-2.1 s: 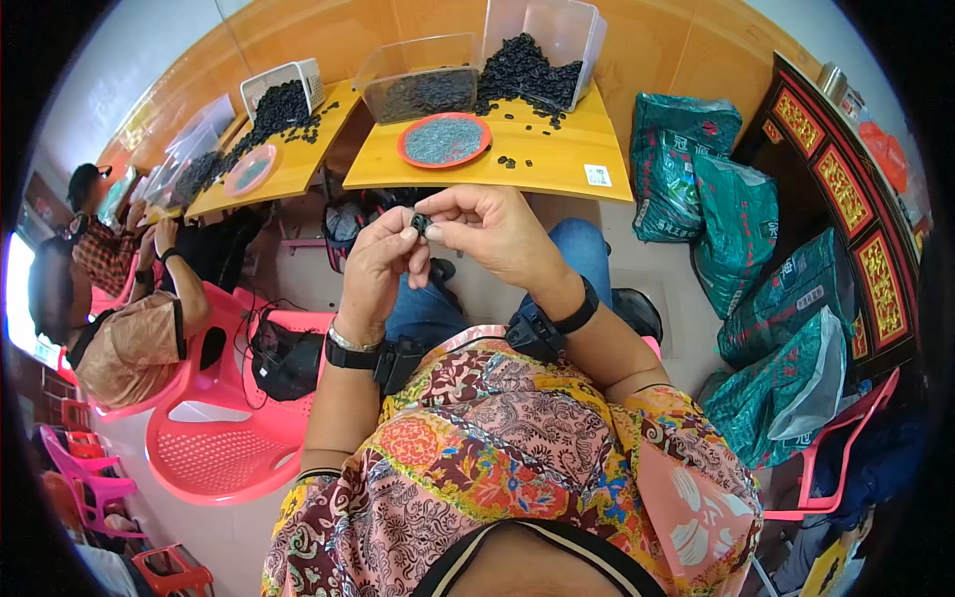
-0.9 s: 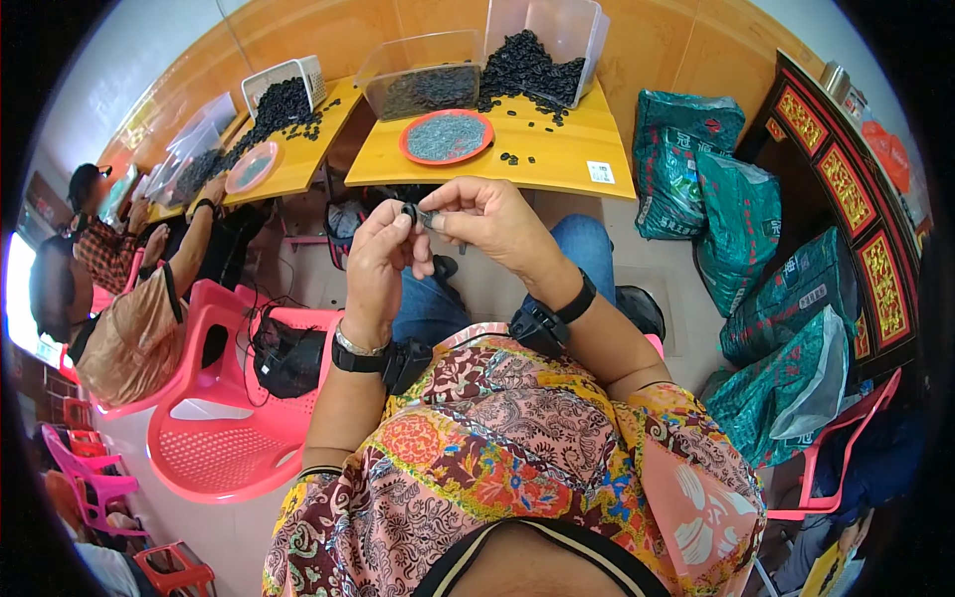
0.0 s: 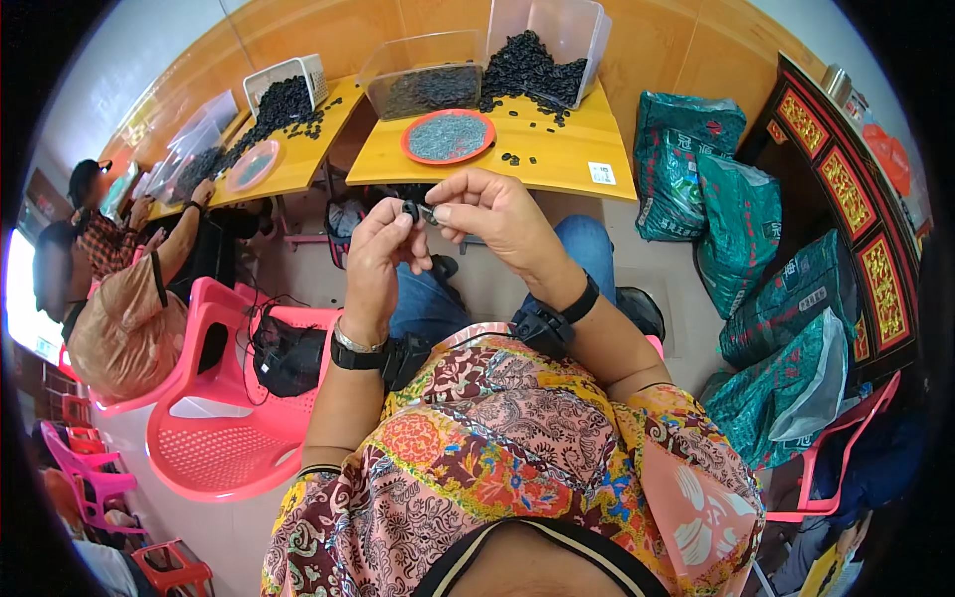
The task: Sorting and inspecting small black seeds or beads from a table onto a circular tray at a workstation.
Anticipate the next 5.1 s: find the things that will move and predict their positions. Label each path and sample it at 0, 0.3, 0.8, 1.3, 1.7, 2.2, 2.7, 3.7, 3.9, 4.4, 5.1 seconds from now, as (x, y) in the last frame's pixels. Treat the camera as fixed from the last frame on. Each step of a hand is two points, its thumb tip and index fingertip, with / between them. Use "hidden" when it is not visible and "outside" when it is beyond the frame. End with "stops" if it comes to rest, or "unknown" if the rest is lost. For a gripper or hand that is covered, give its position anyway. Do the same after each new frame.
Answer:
small black oval plastic piece: (410, 210) (407, 209) (406, 207) (396, 203) (405, 205) (404, 205) (406, 206) (413, 210) (413, 210) (414, 212) (425, 226)
left hand: (400, 214)/(417, 223) (396, 213)/(413, 226) (396, 211)/(414, 221) (384, 207)/(405, 217) (391, 209)/(411, 219) (392, 209)/(414, 220) (398, 213)/(416, 220) (408, 216)/(423, 227) (407, 218)/(419, 226) (410, 221)/(421, 230) (417, 233)/(425, 242)
right hand: (439, 213)/(427, 199) (436, 219)/(424, 205) (439, 208)/(430, 198) (445, 199)/(430, 192) (438, 205)/(425, 194) (434, 218)/(427, 215) (440, 209)/(441, 213) (438, 209)/(440, 211) (433, 215)/(436, 220) (432, 217)/(433, 221) (435, 247)/(423, 218)

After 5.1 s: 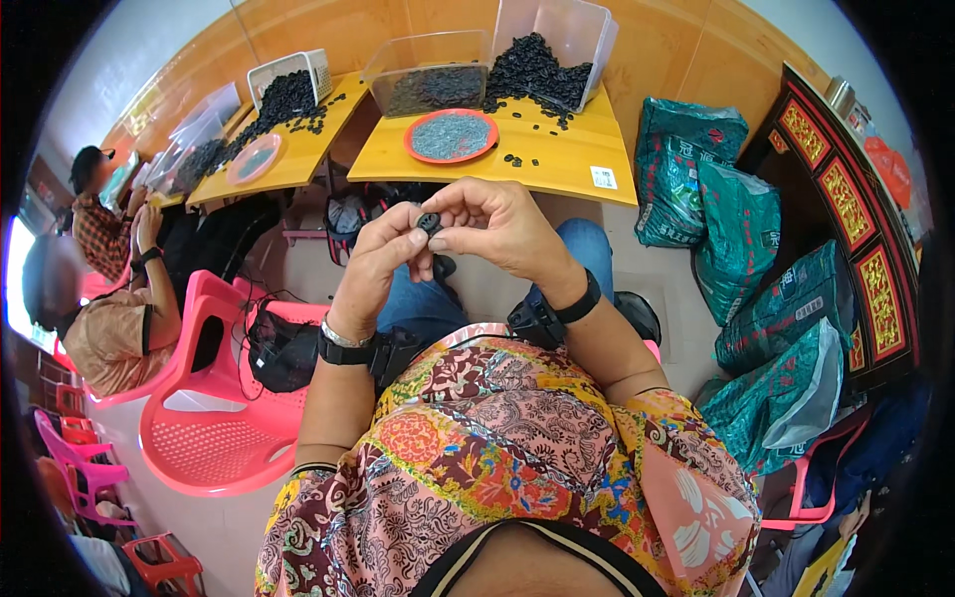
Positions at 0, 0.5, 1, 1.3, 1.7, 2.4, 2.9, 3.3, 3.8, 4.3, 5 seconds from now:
left hand: (420, 231)/(427, 240) (420, 224)/(423, 233) (427, 229)/(428, 237) (430, 234)/(430, 245) (427, 231)/(426, 244) (422, 228)/(422, 242) (416, 224)/(417, 234) (424, 226)/(422, 223) (428, 241)/(418, 223) (420, 248)/(411, 221) (420, 238)/(414, 215)
right hand: (437, 245)/(426, 216) (436, 230)/(431, 205) (443, 218)/(434, 207) (444, 219)/(432, 211) (444, 219)/(435, 212) (442, 223)/(427, 211) (429, 230)/(419, 204) (437, 232)/(422, 206) (437, 243)/(423, 221) stops

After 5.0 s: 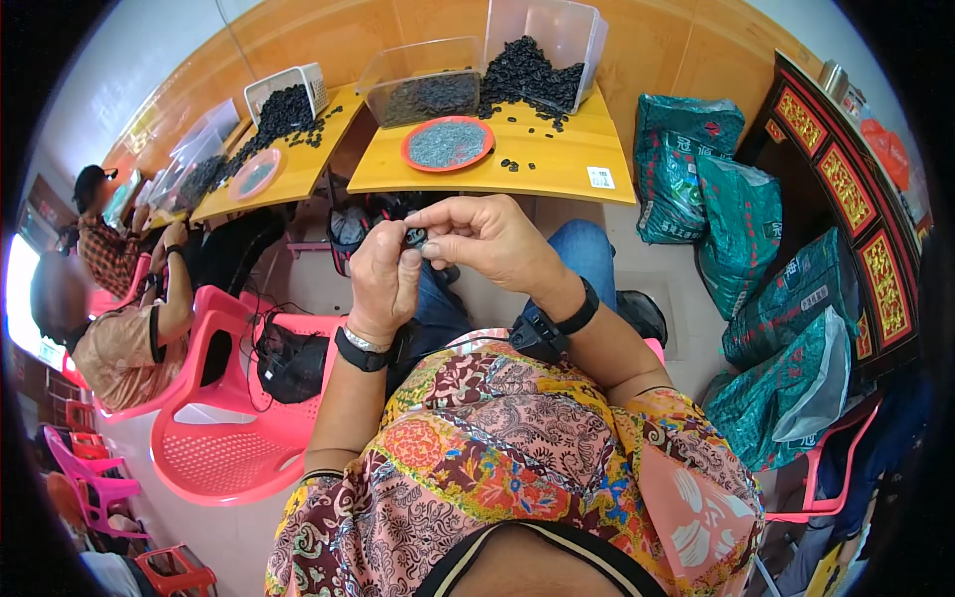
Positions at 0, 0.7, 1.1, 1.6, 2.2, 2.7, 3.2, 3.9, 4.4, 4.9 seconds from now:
left hand: (416, 248)/(410, 225) (409, 235)/(421, 247) (407, 235)/(421, 249) (409, 233)/(423, 246) (407, 231)/(421, 244) (409, 232)/(426, 244) (408, 234)/(421, 252) (406, 236)/(423, 248) stops

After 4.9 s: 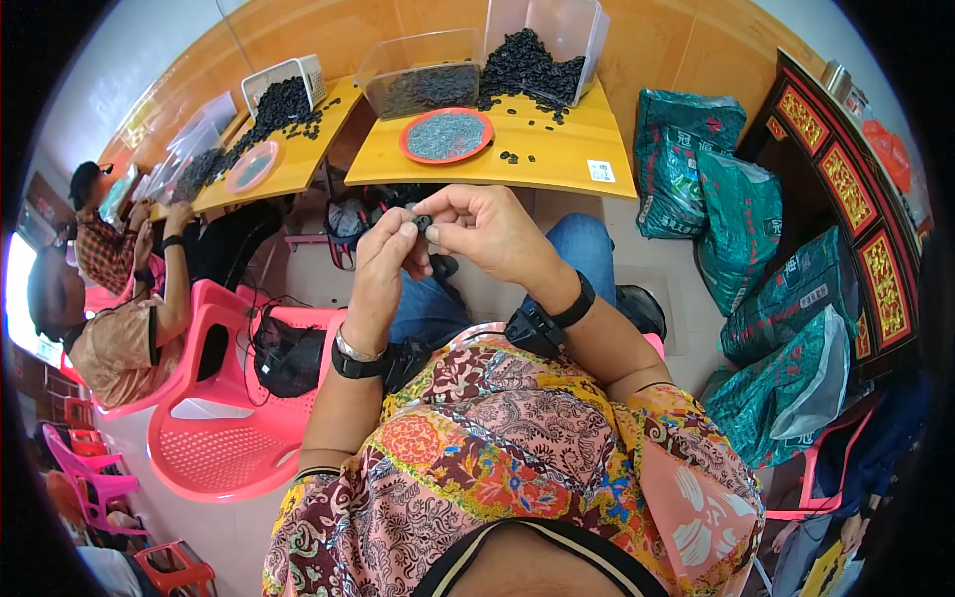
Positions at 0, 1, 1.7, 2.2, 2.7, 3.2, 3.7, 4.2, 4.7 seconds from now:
small black oval plastic piece: (422, 222) (414, 192) (413, 194) (446, 177) (445, 195) (430, 191) (412, 185) (412, 189) (422, 197)
left hand: (408, 224)/(423, 237) (436, 231)/(436, 191) (436, 267)/(436, 221) (332, 331)/(315, 255) (422, 195)/(436, 203) (420, 198)/(433, 207) (399, 188)/(418, 196) (399, 192)/(419, 199) (409, 200)/(425, 201)
right hand: (434, 231)/(420, 217) (430, 205)/(420, 187) (426, 210)/(418, 191) (452, 192)/(445, 172) (460, 202)/(445, 185) (453, 200)/(440, 186) (452, 197)/(442, 186) (450, 193)/(436, 182) (441, 205)/(436, 197)

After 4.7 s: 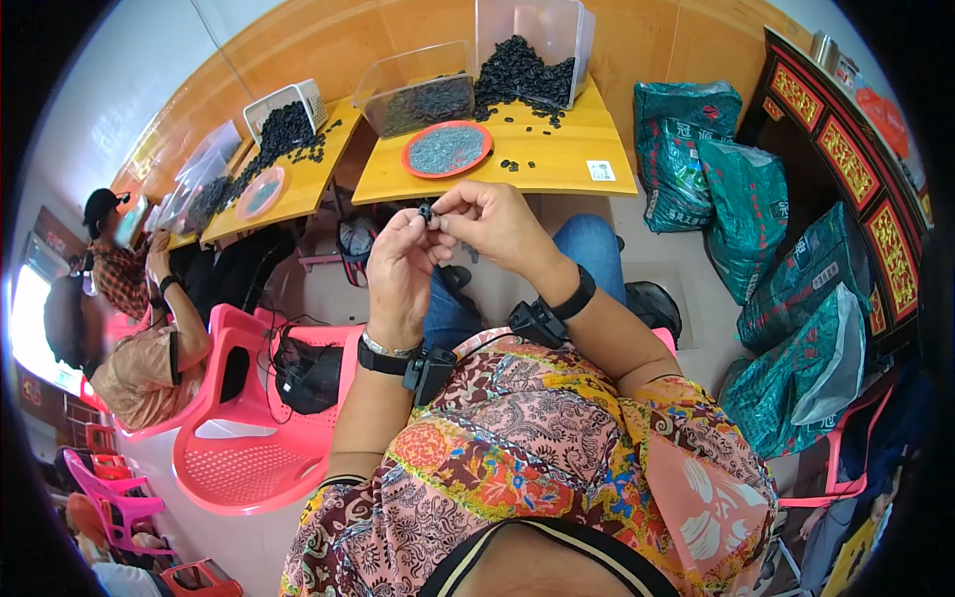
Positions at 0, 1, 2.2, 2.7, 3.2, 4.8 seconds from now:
small black oval plastic piece: (424, 212) (431, 196) (495, 150) (495, 168) (489, 186) (499, 200)
left hand: (411, 216)/(427, 216) (422, 202)/(433, 203) (496, 155)/(492, 154) (483, 174)/(490, 170) (486, 189)/(490, 178) (493, 202)/(492, 179)
right hand: (442, 218)/(437, 211) (446, 203)/(450, 201) (502, 151)/(499, 149) (532, 164)/(533, 163) (543, 187)/(552, 185) (513, 182)/(511, 182)

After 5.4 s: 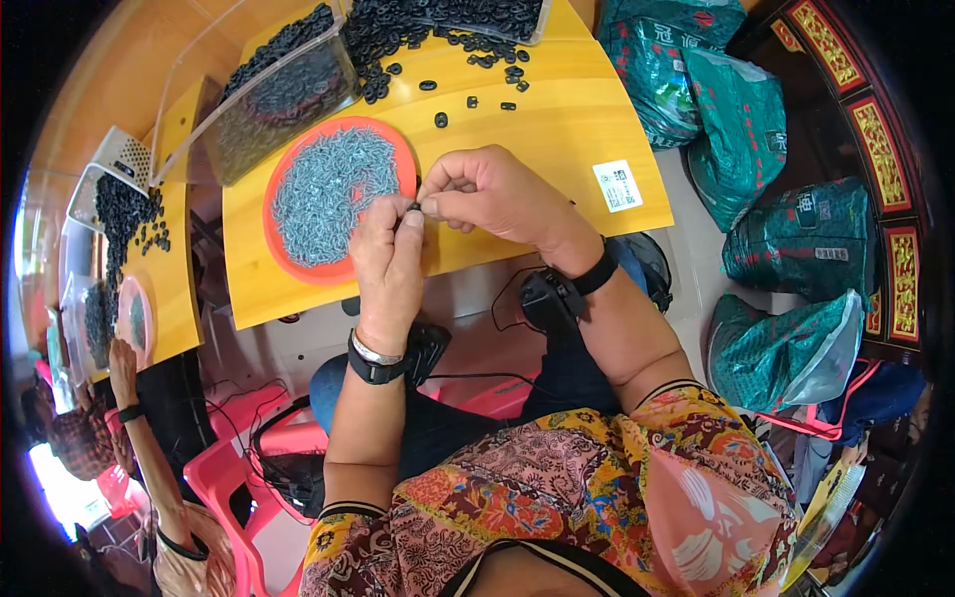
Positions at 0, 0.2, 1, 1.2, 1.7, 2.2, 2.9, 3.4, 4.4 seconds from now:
small black oval plastic piece: (413, 207) (409, 211) (401, 214) (406, 214) (409, 215) (411, 216) (418, 222) (423, 213) (394, 208)
left hand: (411, 219)/(413, 216) (409, 220)/(411, 225) (398, 216)/(405, 228) (402, 217)/(409, 230) (406, 222)/(411, 234) (410, 225)/(410, 236) (417, 227)/(420, 234) (421, 220)/(430, 226) (388, 211)/(401, 217)
right hand: (427, 206)/(427, 207) (424, 209)/(419, 210) (427, 192)/(414, 193) (427, 183)/(419, 188) (422, 202)/(417, 201) (427, 202)/(422, 202) (431, 215)/(435, 212) (486, 142)/(484, 140) (426, 194)/(419, 183)

